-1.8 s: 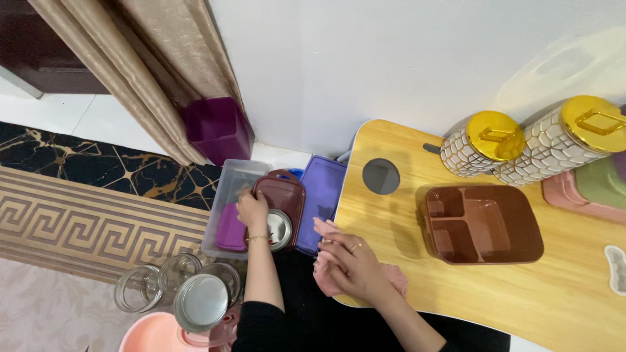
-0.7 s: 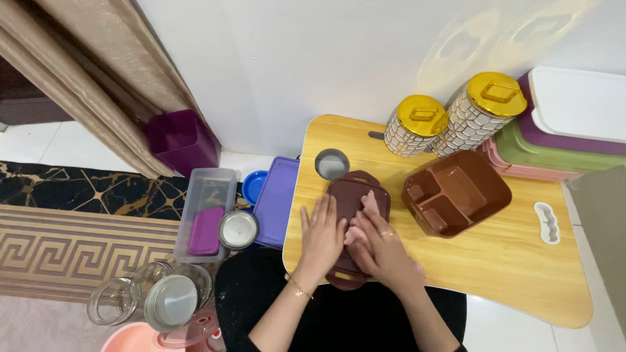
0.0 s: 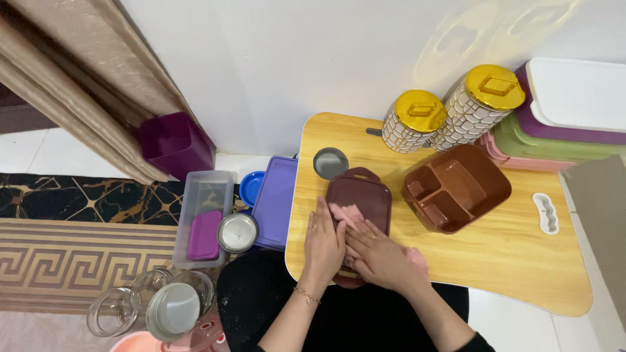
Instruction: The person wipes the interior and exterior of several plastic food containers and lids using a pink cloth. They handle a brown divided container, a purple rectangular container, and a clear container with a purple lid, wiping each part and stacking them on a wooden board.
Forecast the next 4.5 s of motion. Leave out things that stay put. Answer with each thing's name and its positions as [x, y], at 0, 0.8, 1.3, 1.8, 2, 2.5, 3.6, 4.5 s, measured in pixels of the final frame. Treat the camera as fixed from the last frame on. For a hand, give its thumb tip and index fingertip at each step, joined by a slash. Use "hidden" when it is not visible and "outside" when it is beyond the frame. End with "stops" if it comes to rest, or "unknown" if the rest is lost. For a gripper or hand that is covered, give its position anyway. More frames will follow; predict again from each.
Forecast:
maroon lid with clip handles: [358, 221] [364, 225] [364, 229] [355, 202] [363, 219] [364, 214] [374, 222] [359, 218]
pink cloth: [350, 221] [358, 250] [385, 209] [413, 209] [436, 238] [343, 223] [395, 253] [354, 223]
left hand: [344, 223]/[322, 199] [333, 225]/[317, 197] [351, 229]/[331, 202] [354, 234]/[362, 206] [389, 253]/[401, 231] [352, 264]/[318, 217] [357, 260]/[324, 215] [366, 281]/[375, 271]
right hand: [356, 260]/[345, 231] [358, 250]/[340, 228] [373, 204]/[371, 192] [429, 213]/[426, 202] [460, 233]/[455, 223] [334, 251]/[323, 224] [407, 243]/[393, 240] [365, 252]/[353, 234]

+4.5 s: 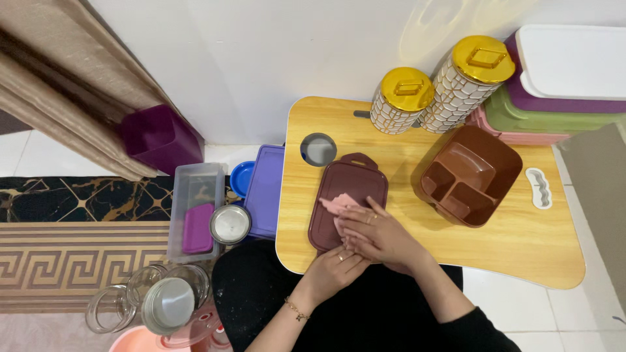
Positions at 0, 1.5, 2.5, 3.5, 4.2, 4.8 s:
maroon lid with clip handles: [348, 205] [376, 179] [451, 191] [435, 183] [439, 184] [449, 170]
brown divided container: [468, 175] [468, 175] hidden hidden hidden [440, 205]
pink cloth: [344, 210] [349, 178] stops
left hand: [358, 268]/[367, 258] [367, 278]/[379, 271] [426, 224]/[429, 199] [403, 200]/[410, 164] [412, 210]/[408, 161] [408, 179]/[391, 160]
right hand: [356, 240]/[344, 222] [499, 184]/[446, 157] [502, 192]/[510, 180] [482, 190]/[495, 175] [477, 181]/[497, 165] [487, 177]/[506, 172]

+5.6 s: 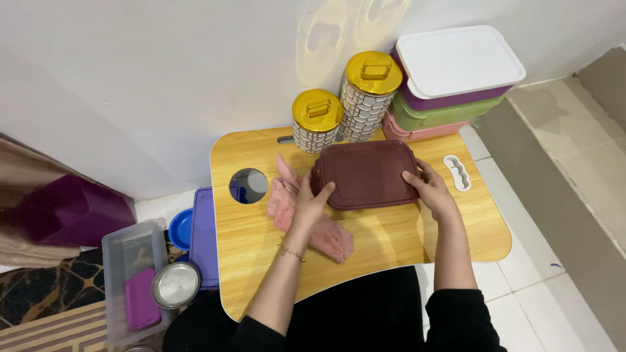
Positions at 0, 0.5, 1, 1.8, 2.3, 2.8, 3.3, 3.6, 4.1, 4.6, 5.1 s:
maroon lid with clip handles: [367, 174] [366, 172] [365, 172] [530, 33] [508, 13] [475, 47] stops
brown divided container: [368, 207] [367, 204] [365, 202] [485, 99] [479, 65] [463, 71] stops
pink cloth: [287, 207] [287, 207] [287, 207] [287, 207] [287, 207] [278, 202] [277, 209] [279, 210] [285, 209] [298, 229] [325, 230]
long purple rectangular lid: [203, 237] [203, 237] [203, 237] [203, 237] [203, 237] [203, 237] [203, 237] [210, 230] [214, 226] [211, 228] [187, 201]
left hand: [333, 184]/[315, 167] [332, 181]/[309, 161] [329, 178]/[311, 161] [495, 93]/[429, 21] [485, 55]/[423, 16] [329, 204]/[311, 173] [241, 223]/[235, 206] [182, 228]/[168, 227] [180, 240]/[179, 234] [193, 239]/[184, 242] [137, 228]/[138, 232]
right hand: [405, 174]/[412, 161] [403, 171]/[409, 159] [404, 173]/[400, 168] [604, 58]/[608, 31] [576, 25]/[577, 15] [351, 174]/[354, 158] [268, 197]/[272, 183] [266, 195]/[269, 184] [274, 194]/[277, 183] [291, 217]/[292, 203] [331, 221]/[331, 211]

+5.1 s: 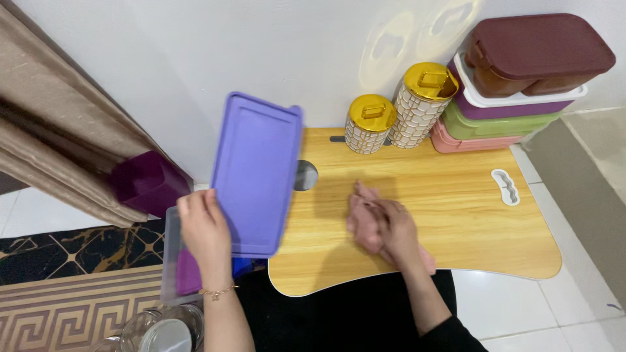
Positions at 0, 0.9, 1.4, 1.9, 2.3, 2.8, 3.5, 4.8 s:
pink cloth: [367, 223] [351, 201] [402, 167] [398, 207] [451, 195] [500, 199] [378, 215] [382, 229]
long purple rectangular lid: [254, 176] [384, 209] [372, 210] [378, 215] [380, 208] [416, 222] [402, 218] [397, 216]
left hand: [216, 192]/[213, 196] [355, 259]/[323, 210] [357, 253]/[322, 209] [356, 262]/[323, 214] [342, 217]/[316, 197] [356, 245]/[364, 240] [367, 258]/[342, 209] [365, 254]/[341, 210]
right hand: [376, 213]/[376, 203] [343, 226]/[338, 202] [398, 180]/[390, 167] [388, 213]/[378, 195] [465, 195]/[462, 182] [524, 207]/[519, 192] [361, 223]/[357, 207] [377, 254]/[368, 246]

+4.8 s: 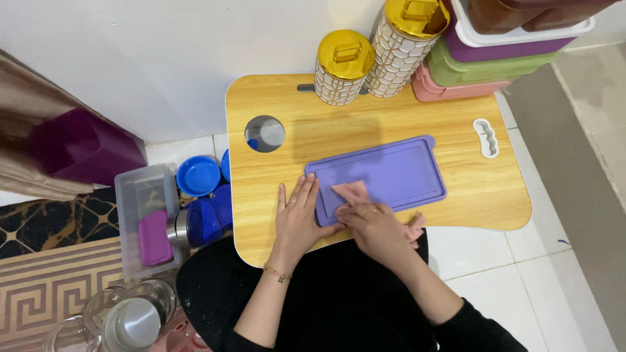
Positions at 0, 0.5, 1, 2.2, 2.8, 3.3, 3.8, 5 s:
pink cloth: [360, 200] [371, 191] [409, 205] [251, 217] [262, 224] [346, 219] [477, 205] [422, 174]
long purple rectangular lid: [376, 182] [372, 180] [371, 176] [375, 170] [375, 170] [417, 160] [534, 168] [534, 168]
clear rectangular container: [149, 221] [149, 221] [149, 221] [146, 217] [152, 204] [231, 187] [352, 201] [343, 180]
left hand: [341, 226]/[313, 180] [336, 226]/[316, 182] [343, 224]/[320, 185] [170, 195]/[163, 193] [108, 180]/[113, 196] [266, 186]/[238, 197] [382, 219]/[366, 198] [288, 191]/[279, 174]
right hand: [354, 225]/[344, 217] [356, 208]/[352, 196] [418, 155]/[418, 150] [228, 189]/[225, 183] [239, 187]/[237, 181] [354, 182]/[355, 169] [517, 191]/[517, 186] [432, 177]/[423, 157]

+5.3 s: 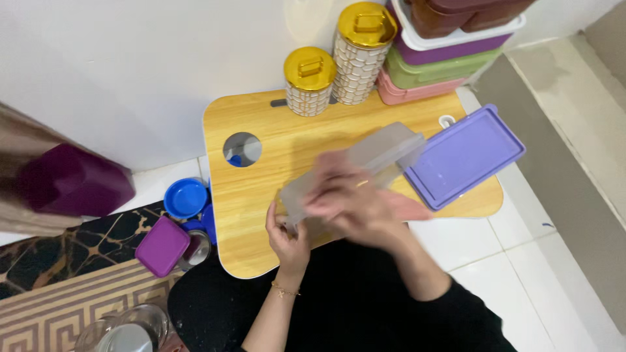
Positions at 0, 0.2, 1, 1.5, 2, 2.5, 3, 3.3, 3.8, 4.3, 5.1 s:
pink cloth: [337, 186] [302, 188] [312, 183] [337, 167] [368, 143] [294, 204] [387, 137] [417, 158] [368, 209] [382, 164] [322, 149]
clear rectangular container: [357, 174] [350, 177] [356, 173] [335, 183] [329, 182] [349, 179] [336, 188] [338, 189] [335, 173] [317, 179] [312, 190]
left hand: [308, 224]/[277, 209] [294, 221]/[279, 209] [297, 219]/[280, 206] [284, 218]/[270, 202] [292, 220]/[276, 207] [305, 223]/[289, 216] [297, 217]/[281, 203] [280, 202]/[261, 180] [315, 241]/[307, 228] [313, 240]/[301, 242] [244, 191]/[258, 191]
right hand: [344, 218]/[328, 203] [310, 215]/[301, 197] [325, 204]/[318, 190] [331, 189]/[327, 180] [370, 157]/[368, 146] [305, 230]/[300, 221] [396, 151]/[398, 143] [450, 154]/[448, 151] [326, 228]/[330, 223] [406, 144]/[396, 151] [309, 169]/[303, 151]

